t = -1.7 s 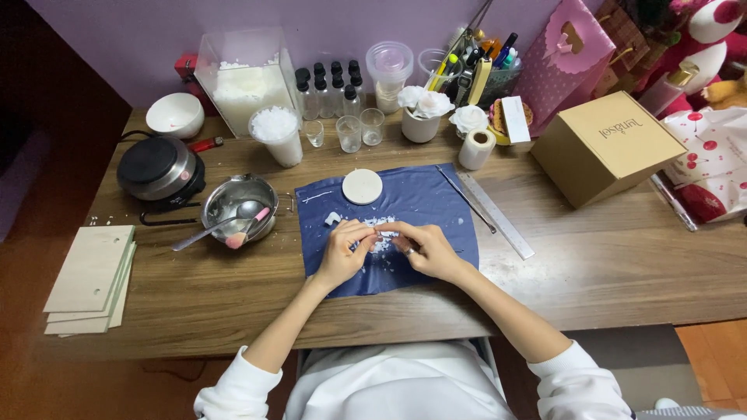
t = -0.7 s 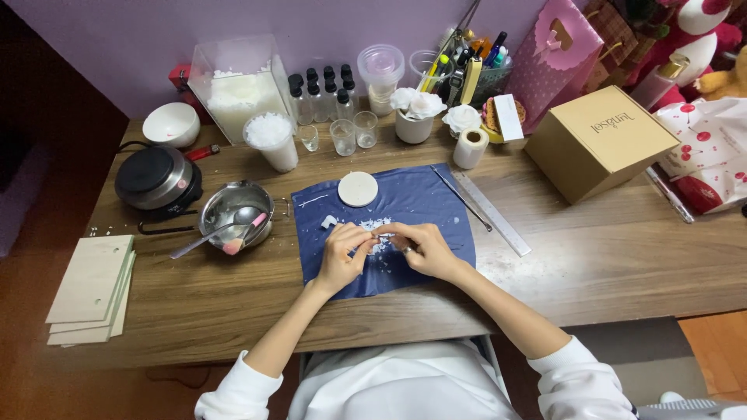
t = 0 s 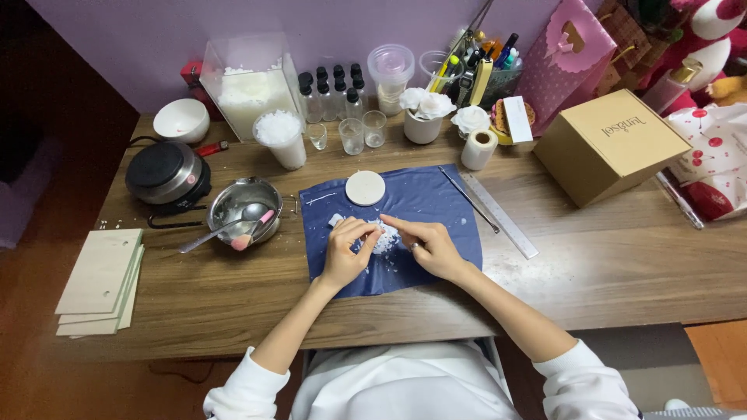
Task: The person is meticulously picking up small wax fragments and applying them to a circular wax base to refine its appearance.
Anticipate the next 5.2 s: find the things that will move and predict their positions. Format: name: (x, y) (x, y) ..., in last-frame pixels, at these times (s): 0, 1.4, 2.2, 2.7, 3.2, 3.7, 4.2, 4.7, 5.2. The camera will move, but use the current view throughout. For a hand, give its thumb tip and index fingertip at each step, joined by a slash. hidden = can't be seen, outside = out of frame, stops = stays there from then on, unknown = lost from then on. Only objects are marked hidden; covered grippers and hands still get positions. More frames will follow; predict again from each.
thin metal carving tool: hidden hidden (425, 244) (415, 240) (406, 237) (397, 234) (398, 231) (398, 227) (407, 229)
small white wax piece: (378, 226) (378, 231) (382, 233) (379, 225) (375, 217) (372, 210) (372, 214) (372, 219) (379, 224)
right hand: (411, 238)/(384, 218) (399, 240)/(383, 232) (403, 241)/(387, 236) (407, 237)/(388, 230) (391, 221)/(381, 217) (400, 243)/(384, 228) (395, 229)/(382, 217) (391, 227)/(375, 214) (398, 230)/(381, 222)

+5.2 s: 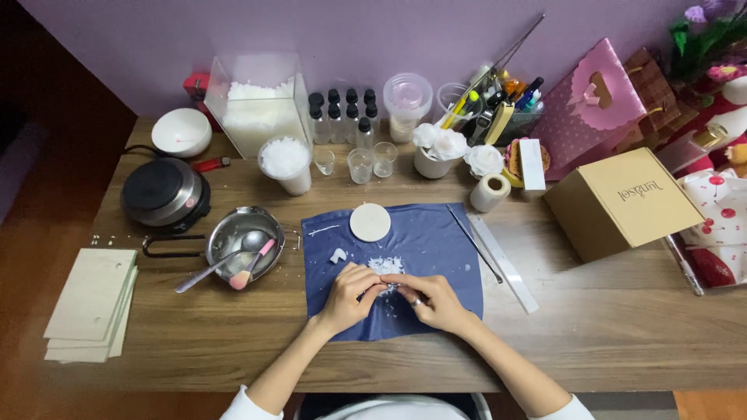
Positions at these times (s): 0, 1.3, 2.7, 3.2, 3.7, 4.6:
thin metal carving tool: (411, 288) hidden hidden hidden hidden (429, 282)
small white wax piece: (383, 282) hidden (361, 272) (385, 259) (383, 262) (383, 274)
left hand: (387, 283)/(382, 291) (389, 290)/(376, 299) (361, 274)/(358, 278) (388, 264)/(382, 269) (384, 267)/(375, 283) (387, 279)/(383, 279)
right hand: (402, 287)/(384, 279) (404, 295)/(384, 292) (384, 288)/(361, 268) (401, 267)/(384, 251) (415, 278)/(386, 267) (416, 282)/(388, 271)

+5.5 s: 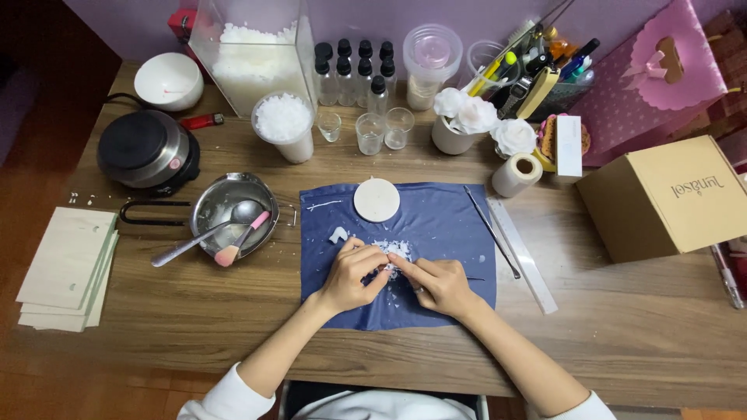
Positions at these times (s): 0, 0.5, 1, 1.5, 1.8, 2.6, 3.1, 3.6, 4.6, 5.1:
thin metal carving tool: (435, 272) (435, 275) (435, 279) (435, 282) stops
left hand: (390, 267)/(391, 270) (384, 252)/(382, 257) (381, 254)/(378, 257) (388, 257)/(393, 258) (386, 259)/(392, 259) (381, 259)/(384, 268) (382, 263)/(388, 275) (394, 271)/(389, 282) stops
right hand: (411, 272)/(391, 257) (419, 262)/(397, 250) (414, 257)/(396, 247) (402, 267)/(395, 258) (409, 268)/(394, 258) (405, 276)/(388, 262) (406, 278)/(389, 270) (410, 279)/(390, 272) (404, 281)/(388, 267) (402, 277)/(390, 267)

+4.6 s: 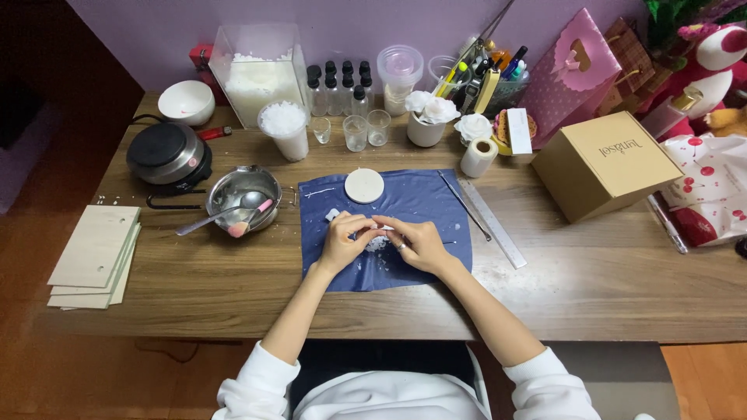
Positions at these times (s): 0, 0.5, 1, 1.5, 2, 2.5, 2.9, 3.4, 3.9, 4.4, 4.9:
left hand: (383, 229)/(377, 230) (383, 226)/(381, 230) (380, 226)/(382, 229) (376, 220)/(384, 217) (372, 218)/(380, 211) (373, 217)/(377, 211) (373, 217)/(376, 213) (375, 218)/(376, 218) (377, 220)/(380, 220) (376, 221)/(379, 221) (375, 216)/(373, 217)
right hand: (389, 231)/(375, 220) (388, 231)/(377, 224) (387, 231)/(378, 227) (388, 228)/(381, 220) (393, 223)/(384, 216) (393, 226)/(383, 219) (393, 228)/(383, 219) (395, 230)/(383, 219) (403, 236)/(384, 222) (398, 233)/(379, 217) (404, 239)/(378, 214)

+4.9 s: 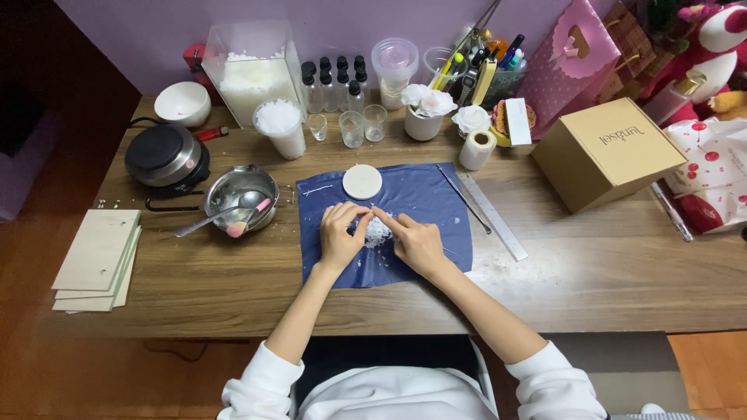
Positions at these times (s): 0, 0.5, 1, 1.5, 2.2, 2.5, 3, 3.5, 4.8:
right hand: (403, 235)/(376, 211) (398, 236)/(374, 214) (395, 231)/(379, 216) (386, 222)/(372, 210) (396, 229)/(374, 218) (403, 230)/(376, 213) (391, 225)/(372, 210) stops

